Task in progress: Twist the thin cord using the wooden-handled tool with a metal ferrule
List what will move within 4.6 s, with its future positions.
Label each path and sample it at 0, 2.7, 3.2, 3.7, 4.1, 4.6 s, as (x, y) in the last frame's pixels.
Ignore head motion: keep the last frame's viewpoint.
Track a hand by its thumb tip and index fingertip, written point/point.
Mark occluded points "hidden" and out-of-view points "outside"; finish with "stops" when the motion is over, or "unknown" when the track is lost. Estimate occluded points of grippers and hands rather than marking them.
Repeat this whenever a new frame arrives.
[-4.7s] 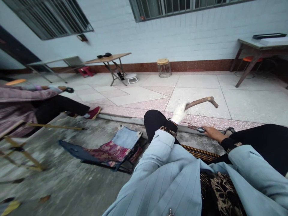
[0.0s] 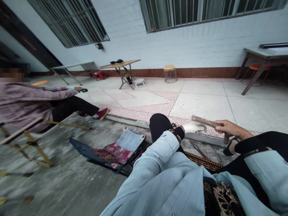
bent wooden stick: (212, 124) (213, 120) (217, 129) (219, 115) (217, 125) (215, 115)
right hand: (215, 130)/(210, 128) (217, 125)/(212, 124) (219, 132)/(216, 131) (219, 119)/(216, 118) (220, 128)/(218, 126) (219, 121)/(213, 120)

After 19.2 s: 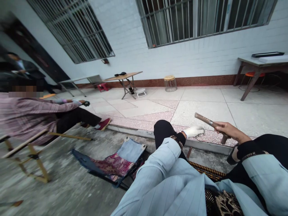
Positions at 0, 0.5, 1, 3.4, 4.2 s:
bent wooden stick: (212, 124) (212, 138) (214, 123) (214, 142) (219, 127)
right hand: (215, 128)/(210, 125) (216, 140)/(212, 139) (215, 126)/(212, 123) (218, 144)/(212, 143) (220, 130)/(218, 126)

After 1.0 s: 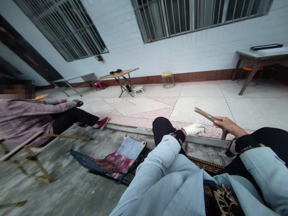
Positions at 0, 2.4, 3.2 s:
bent wooden stick: (212, 119) (212, 137) (217, 123)
right hand: (213, 122)/(210, 119) (216, 140)/(210, 138) (218, 125)/(216, 122)

